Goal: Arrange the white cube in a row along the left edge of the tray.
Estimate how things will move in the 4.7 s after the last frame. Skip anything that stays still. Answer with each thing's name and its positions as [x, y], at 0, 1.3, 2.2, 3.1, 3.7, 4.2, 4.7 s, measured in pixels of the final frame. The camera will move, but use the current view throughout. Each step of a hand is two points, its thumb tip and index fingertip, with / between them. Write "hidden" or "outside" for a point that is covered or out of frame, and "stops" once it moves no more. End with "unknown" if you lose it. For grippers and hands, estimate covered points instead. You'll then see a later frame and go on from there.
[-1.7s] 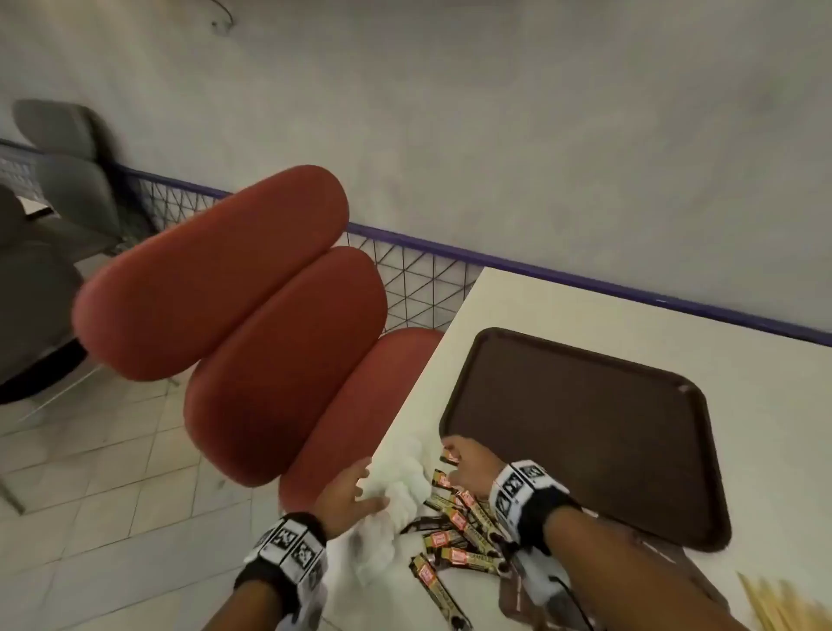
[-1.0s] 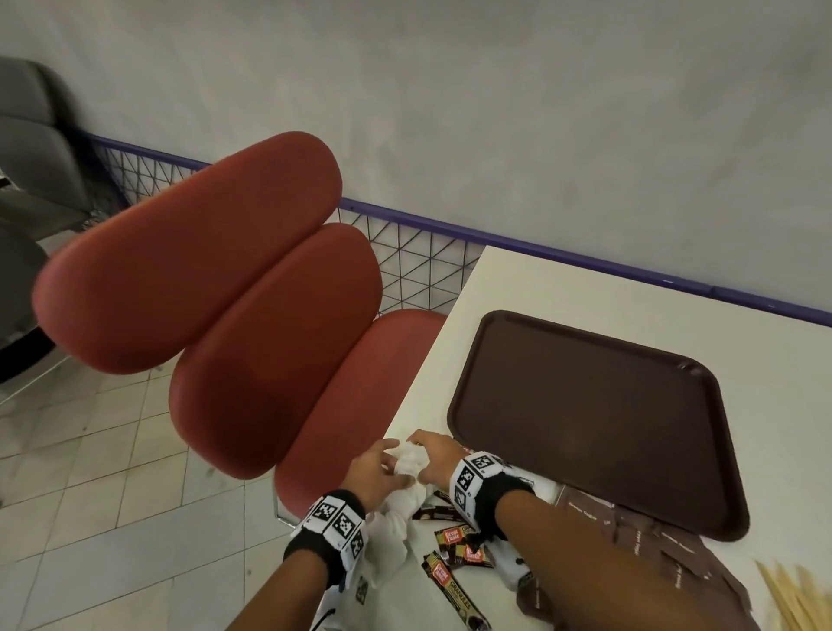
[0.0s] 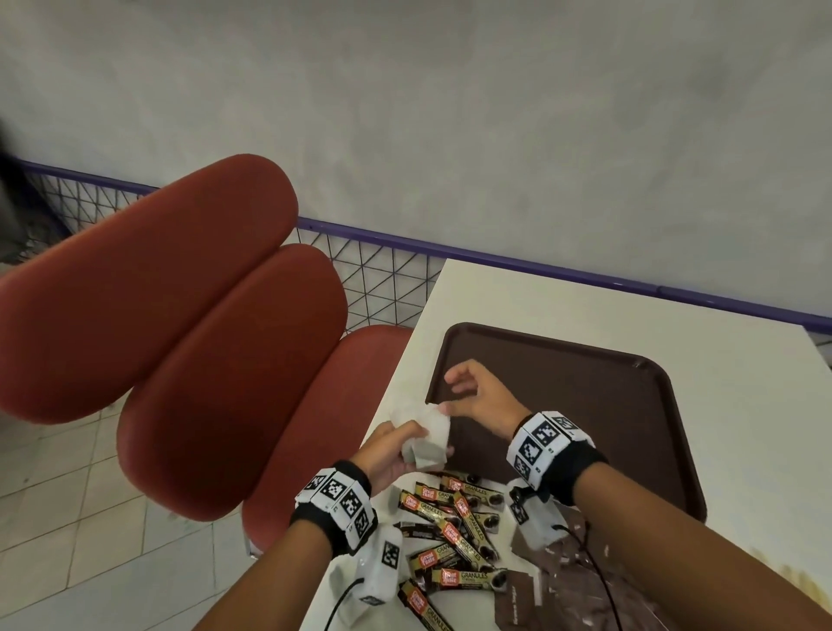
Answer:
white cube: hidden [486, 354] [462, 335] stops
white cube: hidden hidden hidden [417, 397] [468, 350] [458, 336] [467, 344]
left hand: [428, 433]/[439, 426] [410, 400]/[406, 385] [395, 383]/[395, 375] [413, 389]/[413, 382] [402, 389]/[398, 381] [385, 382]/[379, 374] [397, 383]/[394, 374]
right hand: [438, 407]/[445, 380] [495, 360]/[492, 352] [475, 345]/[475, 337] [433, 392]/[421, 382] [478, 366]/[471, 352] [469, 349]/[458, 340] [475, 360]/[469, 347]

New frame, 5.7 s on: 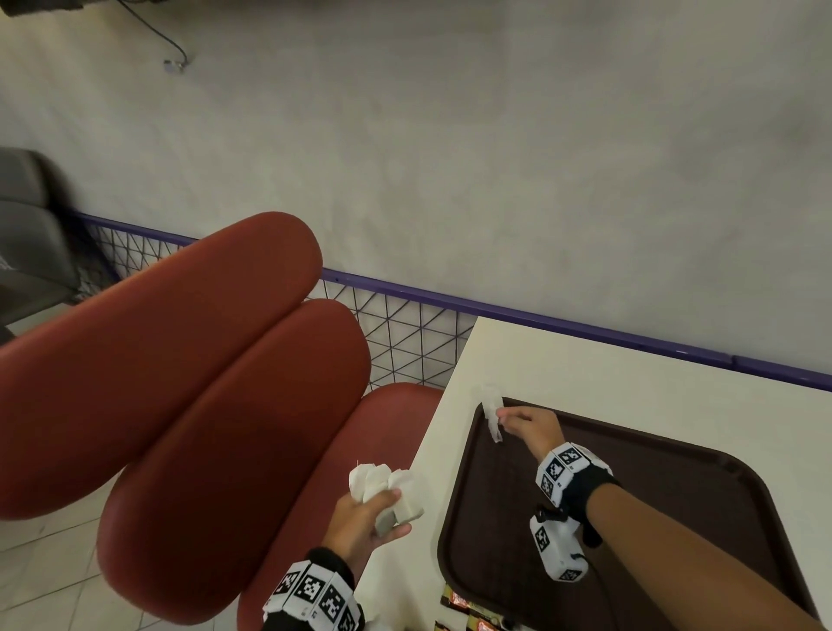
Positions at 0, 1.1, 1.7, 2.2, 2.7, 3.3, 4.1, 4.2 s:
white cube: hidden hidden hidden [443, 495] [501, 433] [488, 434] stops
left hand: [402, 496]/[397, 480] [395, 493]/[392, 477] [401, 489]/[396, 475] [438, 488]/[437, 481] [406, 491]/[407, 473] [388, 486]/[390, 478] stops
right hand: [504, 421]/[497, 417] [504, 435]/[501, 418] [492, 442]/[480, 421] [457, 506]/[443, 497] [513, 450]/[503, 435] [499, 442]/[492, 429] [498, 437]/[494, 419] [497, 437]/[496, 419]

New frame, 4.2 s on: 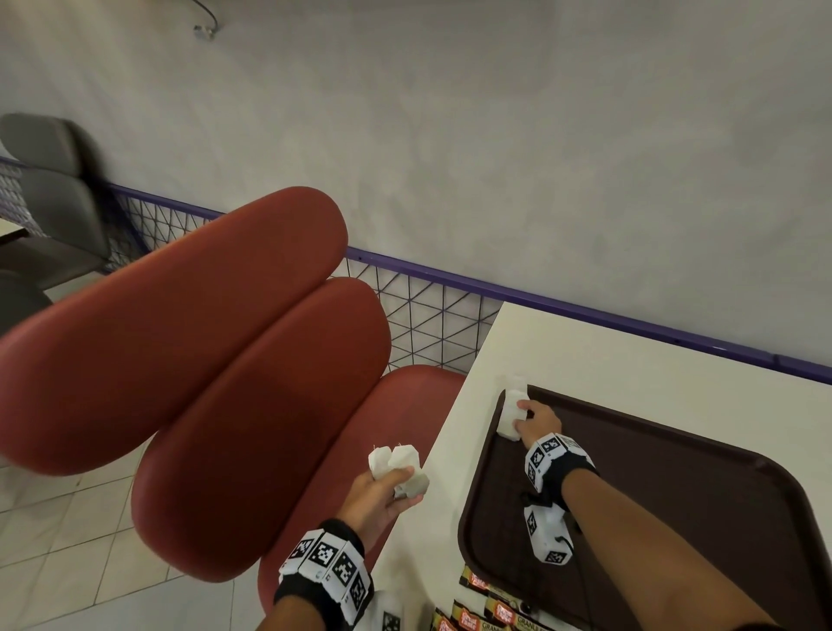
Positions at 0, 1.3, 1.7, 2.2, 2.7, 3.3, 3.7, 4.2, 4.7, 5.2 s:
white cube: hidden [422, 469] [401, 469] [404, 471] [441, 481] [495, 451] [504, 447] stops
white cube: hidden [398, 469] [372, 476] [374, 478] [409, 478] [420, 487] [386, 491] [386, 489] [415, 482] [493, 470]
left hand: [412, 470]/[414, 462] [425, 484]/[429, 477] [402, 484]/[404, 477] [408, 484]/[409, 482] [445, 488]/[444, 479] [444, 486]/[449, 488] [406, 486]/[414, 490] [397, 500]/[403, 487] [416, 483]/[418, 488] [431, 495]/[432, 482]
right hand: [520, 424]/[519, 406] [518, 451]/[516, 434] [522, 452]/[513, 435] [516, 450]/[517, 433] [464, 486]/[459, 482] [509, 466]/[498, 449] [520, 461]/[505, 445] [517, 460]/[502, 445] [463, 481]/[452, 479] [505, 480]/[496, 473]

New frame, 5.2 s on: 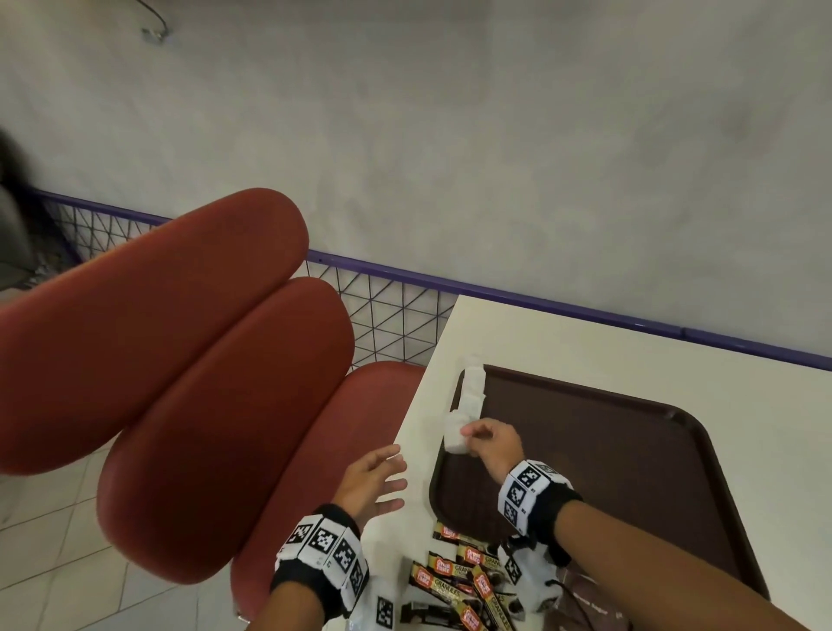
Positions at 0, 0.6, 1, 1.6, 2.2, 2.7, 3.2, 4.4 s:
white cube: hidden hidden hidden [380, 567] [386, 581] [412, 538] [445, 499] [467, 441]
white cube: hidden hidden hidden hidden hidden [346, 562] [428, 536] [402, 476]
white cube: hidden hidden hidden hidden hidden [339, 540] hidden [393, 468]
white cube: hidden hidden outside outside outside [332, 525] hidden [383, 465]
left hand: [404, 458]/[404, 449] [339, 487]/[344, 477] [349, 523]/[355, 508] outside/[352, 608] outside/[358, 610] [333, 551]/[342, 522] [429, 494]/[447, 504] [411, 478]/[408, 474]
right hand: [469, 444]/[461, 437] [482, 436]/[471, 430] [471, 447]/[469, 429] [402, 573]/[357, 543] [395, 576]/[378, 576] [401, 558]/[400, 539] [427, 513]/[437, 476] [478, 450]/[472, 438]

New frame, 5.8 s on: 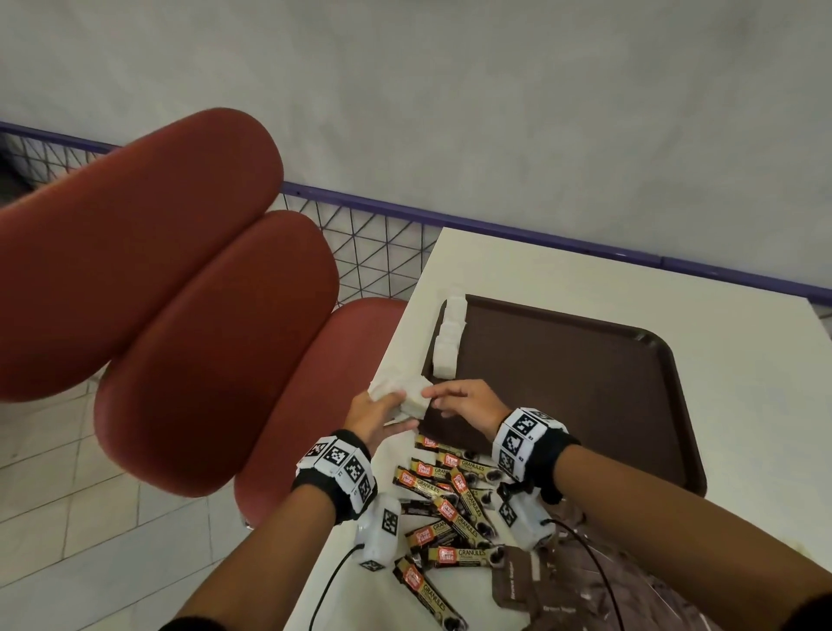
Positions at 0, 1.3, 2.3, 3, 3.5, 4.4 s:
white cube: [417, 394] [441, 377] hidden [441, 373] stops
white cube: [399, 394] [383, 403] [410, 396] [448, 386] [441, 390] [438, 382]
white cube: [389, 389] [371, 389] [390, 385] [384, 401] [391, 398] [447, 394]
white cube: [378, 389] [356, 394] [375, 388] [369, 392] [375, 391] [379, 402]
left hand: [405, 395]/[406, 388] [374, 399]/[376, 394] [398, 391]/[399, 383] [383, 395]/[387, 391] [388, 395]/[389, 394] [383, 411]/[382, 396]
right hand: [438, 401]/[423, 391] [448, 378]/[445, 367] [417, 389]/[410, 384] [457, 393]/[448, 378] [437, 395]/[439, 379] [468, 401]/[451, 389]

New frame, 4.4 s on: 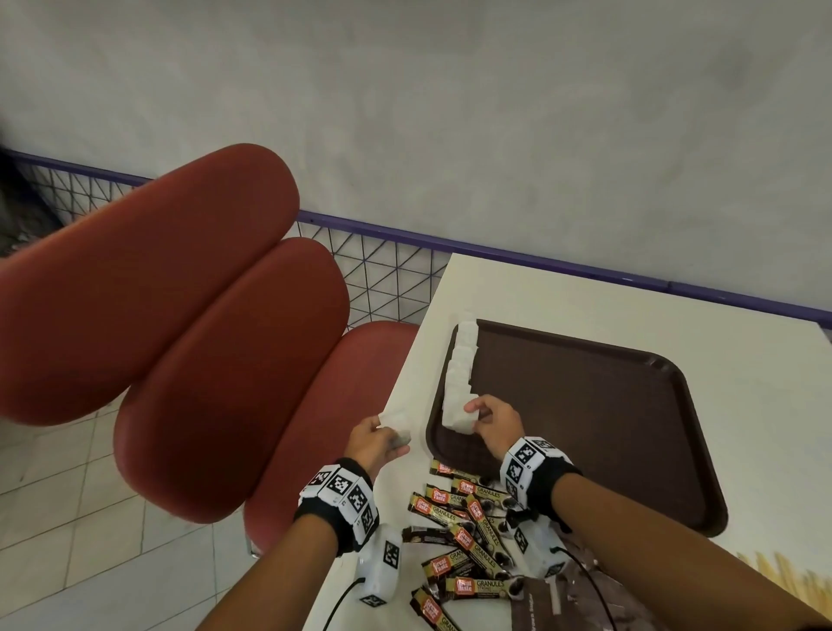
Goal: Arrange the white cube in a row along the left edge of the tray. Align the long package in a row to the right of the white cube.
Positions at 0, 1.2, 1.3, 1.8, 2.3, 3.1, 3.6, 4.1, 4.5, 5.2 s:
white cube: [394, 427] [438, 426] [446, 424] [449, 436] stops
bunch of long black-and-gold coffee sachets: [459, 510] [459, 510] [459, 510] [459, 510] [459, 510] [458, 523] [444, 514] [436, 501] [435, 499] [462, 463]
left hand: [398, 436]/[396, 421] [432, 426]/[429, 421] [434, 427]/[433, 420] [400, 439]/[400, 431] [409, 471]/[420, 460] [428, 509]/[427, 474] [419, 543]/[419, 488] [415, 524]/[412, 477] [420, 519]/[422, 495] [424, 453]/[409, 451]
right hand: [481, 426]/[465, 414] [444, 439]/[437, 435] [455, 435]/[448, 430] [465, 440]/[453, 430] [478, 456]/[470, 447] [470, 538]/[479, 487] [465, 533]/[456, 477] [449, 545]/[451, 471] [447, 522]/[442, 472] [464, 492]/[465, 477]

